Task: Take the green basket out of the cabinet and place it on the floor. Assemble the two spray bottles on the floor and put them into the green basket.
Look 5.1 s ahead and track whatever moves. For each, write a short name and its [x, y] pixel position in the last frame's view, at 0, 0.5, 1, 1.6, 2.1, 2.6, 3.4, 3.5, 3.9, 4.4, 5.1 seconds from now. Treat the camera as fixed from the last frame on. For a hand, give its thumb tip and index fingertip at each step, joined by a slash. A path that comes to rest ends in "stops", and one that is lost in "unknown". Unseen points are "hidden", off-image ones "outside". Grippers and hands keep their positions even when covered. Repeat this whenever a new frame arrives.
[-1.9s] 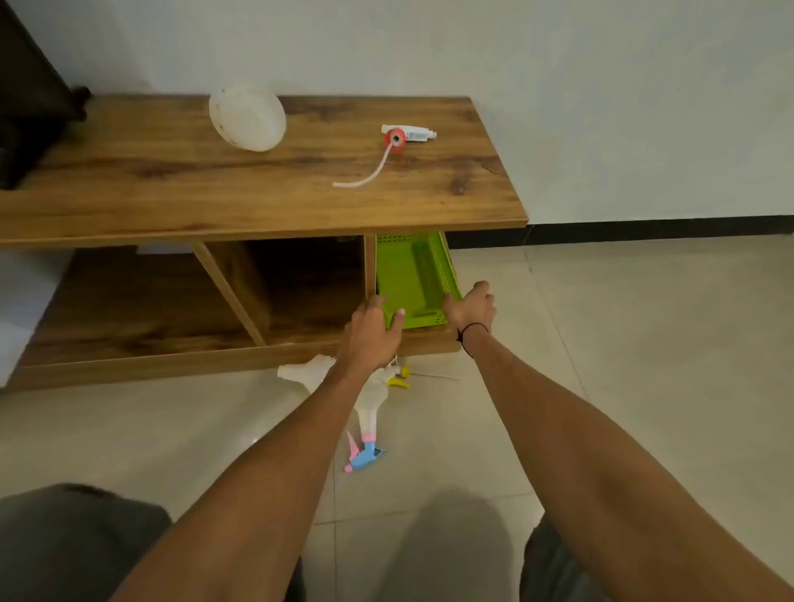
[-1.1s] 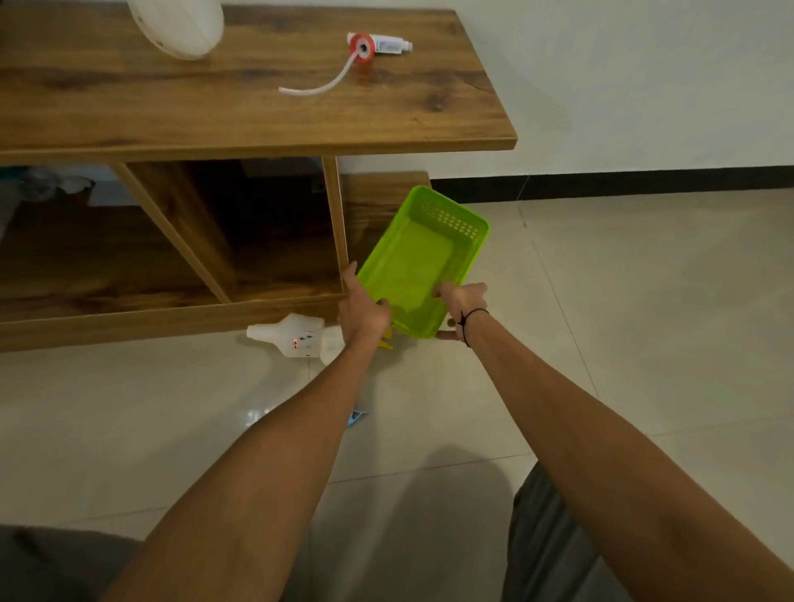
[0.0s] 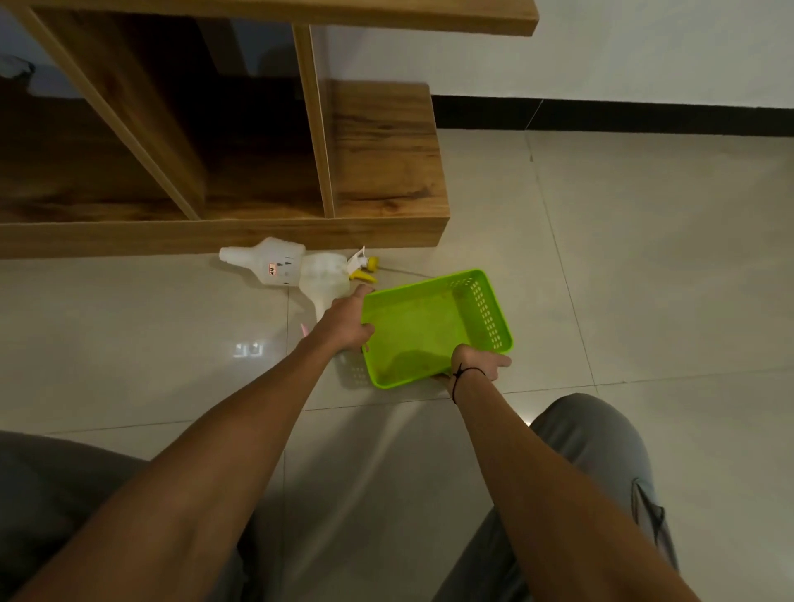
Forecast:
translucent white bottle body: [268, 262] [268, 262] [268, 262] [268, 262] [256, 261] [228, 274] [292, 269] [299, 267] [318, 274] [328, 274] [368, 272]
yellow and white spray head: [362, 266] [362, 266] [362, 266] [362, 266] [362, 266] [362, 266] [362, 266] [362, 266] [359, 268] [360, 253] [462, 125]
left hand: [372, 328]/[375, 294] [374, 333]/[382, 294] [353, 298]/[345, 275] [273, 289]/[278, 264] [240, 281]/[224, 272] [206, 280]/[211, 304] [306, 271]/[279, 252] [313, 272]/[286, 253] [329, 279]/[305, 256] [344, 286]/[319, 258] [385, 291]/[366, 255]
right hand: [452, 359]/[483, 357] [477, 369]/[520, 378] [445, 343]/[490, 331] [364, 282]/[370, 270] [275, 283]/[274, 243] [253, 291]/[221, 252] [331, 264]/[307, 246] [361, 251]/[335, 242] [364, 273]/[365, 258] [379, 257]/[378, 240] [452, 148]/[456, 150]

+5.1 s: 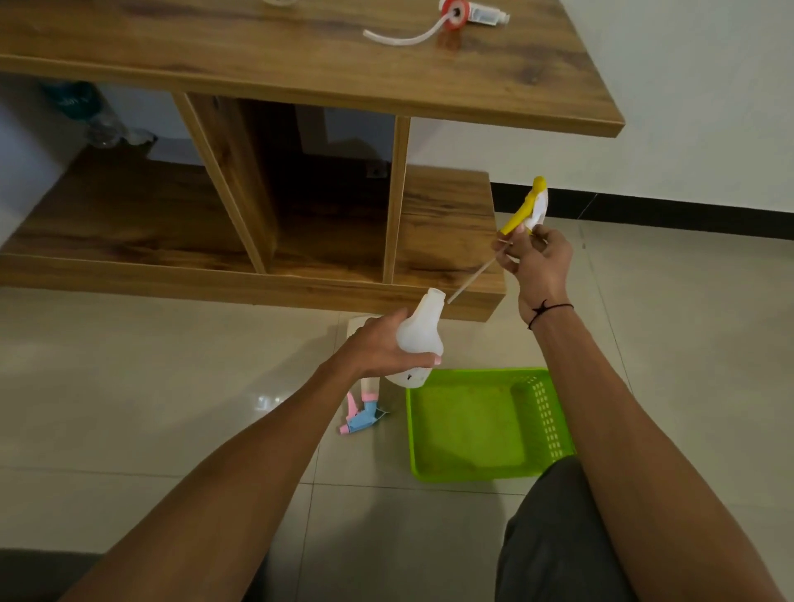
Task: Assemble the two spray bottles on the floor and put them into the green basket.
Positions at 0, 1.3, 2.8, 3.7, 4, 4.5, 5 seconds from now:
translucent white bottle body: [418, 340] [399, 316] [391, 287] [396, 312] [389, 307] [428, 329] [436, 382]
yellow and white spray head: [530, 209] [436, 252] [460, 238] [454, 252] [443, 259] [467, 264] [445, 335]
left hand: [440, 362]/[421, 322] [420, 336]/[394, 297] [383, 298]/[379, 284] [405, 340]/[396, 313] [405, 344]/[372, 292] [439, 365]/[417, 312] [431, 413]/[428, 345]
right hand: [520, 229]/[522, 231] [425, 272]/[417, 258] [441, 256]/[443, 246] [433, 271]/[430, 260] [421, 279]/[424, 263] [454, 283]/[457, 273] [446, 356]/[439, 331]

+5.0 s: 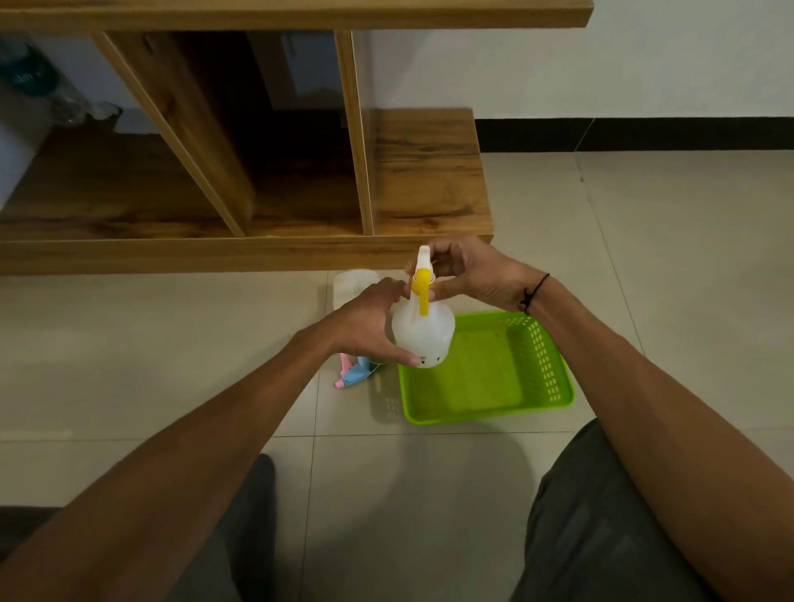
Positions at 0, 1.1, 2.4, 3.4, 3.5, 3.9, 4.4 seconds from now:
translucent white bottle body: [423, 329] [429, 348] stops
yellow and white spray head: [423, 278] [440, 327] stops
spray bottle with blue and pink head: [354, 317] [354, 317] [338, 289] [498, 273] [506, 285] [508, 317] [490, 338]
left hand: [417, 359]/[413, 293] [374, 333]/[396, 295] [348, 317]/[347, 274] [481, 271]/[489, 249] [487, 284]/[493, 269] [496, 314]/[494, 284] [480, 310]/[474, 290]
right hand: [426, 299]/[419, 276] [460, 333]/[430, 316] [388, 299]/[355, 270] [498, 273]/[497, 243] [507, 285]/[503, 256] [506, 317]/[499, 281] [492, 345]/[488, 311]

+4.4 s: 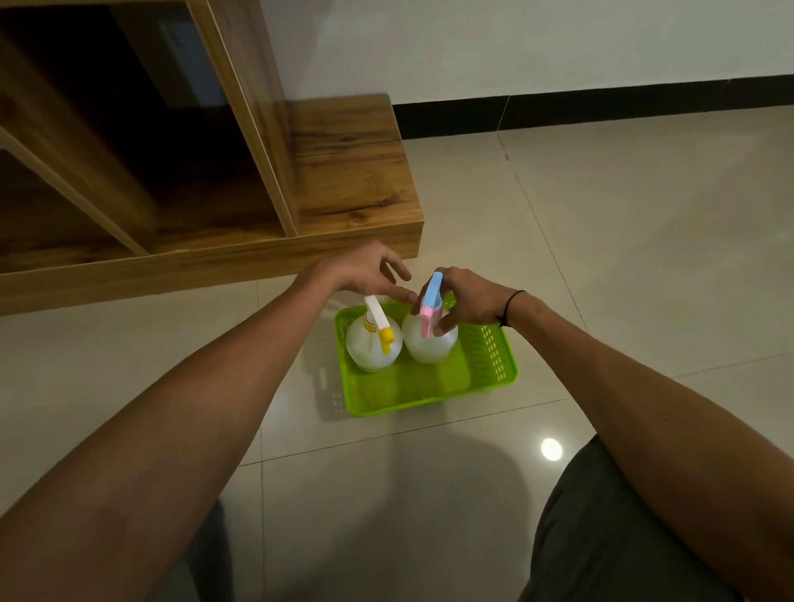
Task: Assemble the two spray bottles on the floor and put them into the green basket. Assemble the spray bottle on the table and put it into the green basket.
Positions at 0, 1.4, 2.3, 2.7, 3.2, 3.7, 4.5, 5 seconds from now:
left hand: [418, 300]/[411, 281] [244, 113]/[246, 123] outside outside outside outside outside outside
right hand: [436, 334]/[428, 299] [346, 178]/[350, 176] outside outside outside outside outside outside

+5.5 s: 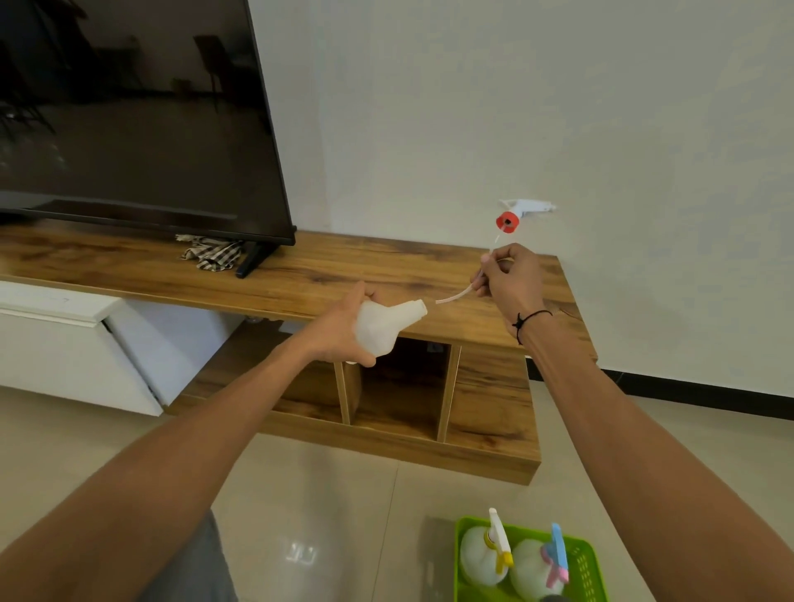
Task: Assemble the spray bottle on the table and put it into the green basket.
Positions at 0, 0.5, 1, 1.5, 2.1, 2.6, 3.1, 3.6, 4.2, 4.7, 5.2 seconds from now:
translucent white bottle body: [386, 325] [393, 329] [403, 322] [409, 310] [415, 313] [414, 314] [401, 331] [397, 334] [407, 327] [410, 308] [411, 302]
white spray head with red collar: [520, 211] [502, 231] [495, 252] [483, 242] [482, 245] [460, 252] [448, 255] [456, 254] [460, 263] [481, 260] [484, 259]
left hand: [374, 363]/[379, 301] [384, 367]/[389, 304] [402, 360]/[396, 298] [418, 345]/[400, 285] [425, 347]/[408, 289] [422, 346]/[407, 288] [397, 353]/[412, 308] [391, 343]/[434, 337] [421, 351]/[412, 305] [389, 292]/[410, 321] [400, 305]/[404, 305]
right hand: [490, 256]/[488, 260] [461, 277]/[460, 282] [439, 289]/[438, 285] [444, 250]/[435, 288] [440, 257]/[463, 246] [434, 259]/[439, 260] [435, 269]/[428, 258] [446, 270]/[428, 256] [434, 276]/[442, 269] [460, 268]/[461, 256] [461, 266]/[463, 256]

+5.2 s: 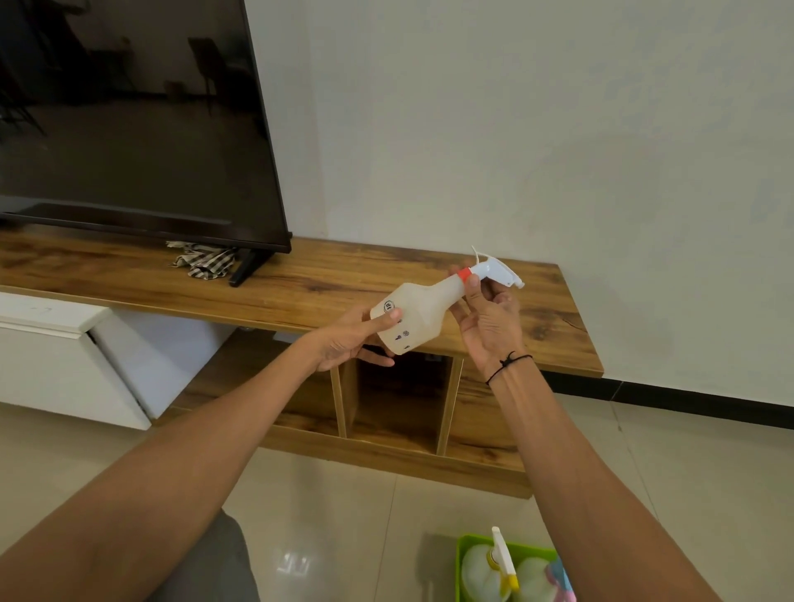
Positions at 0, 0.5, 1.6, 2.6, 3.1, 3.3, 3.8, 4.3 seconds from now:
green plastic basket: [515, 572] [515, 572] [515, 572] [515, 572] [515, 572] [515, 572] [515, 572] outside
translucent white bottle body: [413, 314] [423, 328] [528, 433] [617, 573] outside outside outside outside
white spray head with red collar: [490, 271] [494, 279] [551, 367] [639, 525] [617, 573] [612, 595] outside outside
left hand: [402, 318]/[405, 316] [426, 358]/[422, 313] [545, 476]/[513, 411] [608, 588]/[601, 520] [538, 531]/[543, 509] [516, 523]/[522, 511] [482, 506]/[487, 516] [459, 547]/[457, 538]
right hand: [465, 277]/[468, 266] [467, 285]/[471, 277] [534, 391]/[540, 373] [617, 537]/[627, 527] [599, 593]/[608, 580] outside outside outside/[610, 580]

